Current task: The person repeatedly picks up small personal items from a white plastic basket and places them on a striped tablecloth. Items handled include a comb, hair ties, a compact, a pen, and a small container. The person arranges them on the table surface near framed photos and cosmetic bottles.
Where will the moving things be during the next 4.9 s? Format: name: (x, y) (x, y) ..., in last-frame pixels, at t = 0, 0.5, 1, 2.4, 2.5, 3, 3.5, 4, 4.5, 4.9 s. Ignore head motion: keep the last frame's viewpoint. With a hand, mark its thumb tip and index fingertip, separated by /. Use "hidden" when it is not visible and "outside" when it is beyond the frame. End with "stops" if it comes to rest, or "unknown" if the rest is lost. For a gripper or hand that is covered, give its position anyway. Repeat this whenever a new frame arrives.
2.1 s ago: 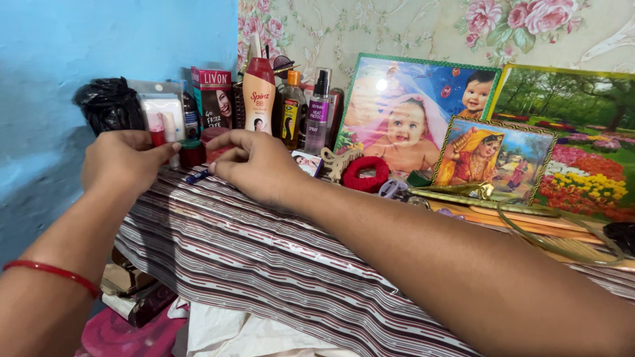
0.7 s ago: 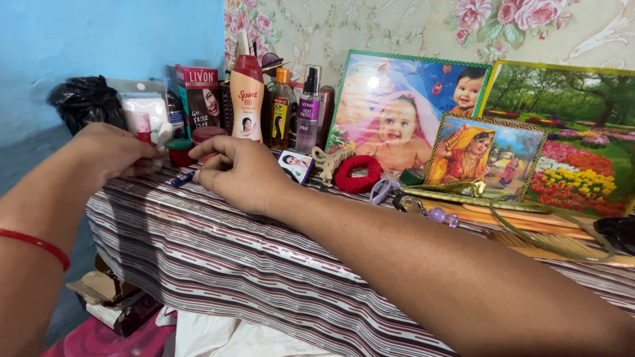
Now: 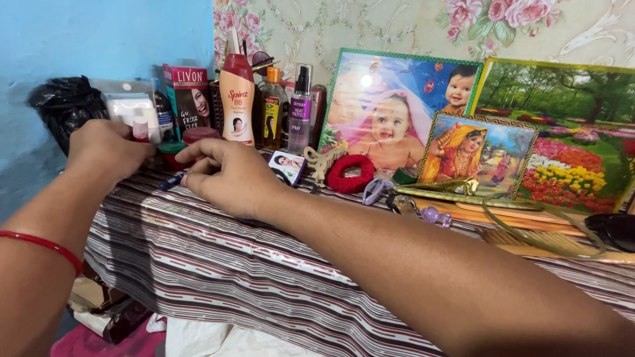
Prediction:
red lip gloss tube with pink cap: (141, 135) (142, 136) (126, 135) (130, 139) (130, 139) (128, 147) stops
left hand: (158, 153)/(131, 144) (158, 156)/(134, 154) (149, 152)/(135, 161) (146, 167)/(114, 157) (146, 167)/(111, 157) (124, 180)/(88, 164) (119, 204)/(98, 185) (272, 342)/(262, 292) outside outside
right hand: (187, 182)/(182, 163) (189, 182)/(184, 164) (187, 182)/(180, 163) (188, 184)/(182, 166) (188, 182)/(182, 164) (186, 178)/(181, 155) (256, 189)/(242, 170) (326, 335)/(303, 298) outside outside

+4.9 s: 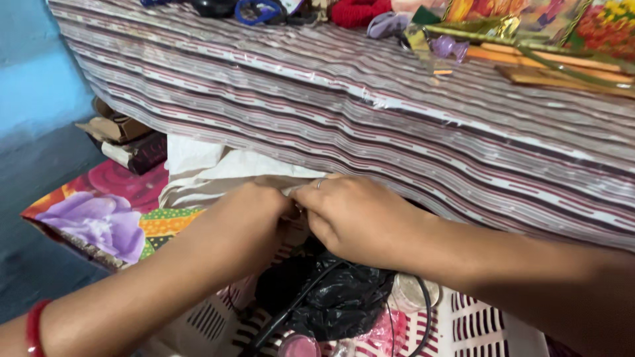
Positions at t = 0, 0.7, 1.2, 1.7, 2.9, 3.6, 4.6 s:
small round green and gold container: hidden hidden (303, 217) (267, 165) (282, 64) outside outside
left hand: (275, 229)/(281, 225) (280, 251)/(284, 250) (273, 233)/(259, 249) (245, 180)/(257, 148) (264, 103)/(247, 63) (271, 16)/outside outside
right hand: (313, 217)/(296, 200) (318, 252)/(302, 229) (312, 239)/(301, 211) (268, 167)/(241, 207) (253, 260)/(233, 186) (327, 63)/(306, 25) (245, 42)/(262, 31)

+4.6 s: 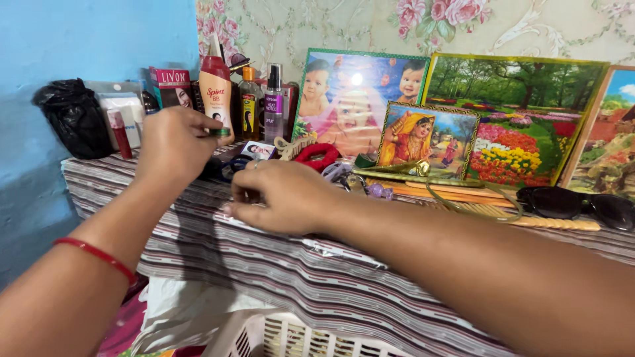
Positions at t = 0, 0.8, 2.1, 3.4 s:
left hand: (220, 140)/(216, 125) (221, 138)/(215, 136) (286, 212)/(288, 174) (400, 320)/(397, 222)
right hand: (228, 216)/(241, 201) (224, 209)/(241, 202) (355, 248)/(338, 199) outside

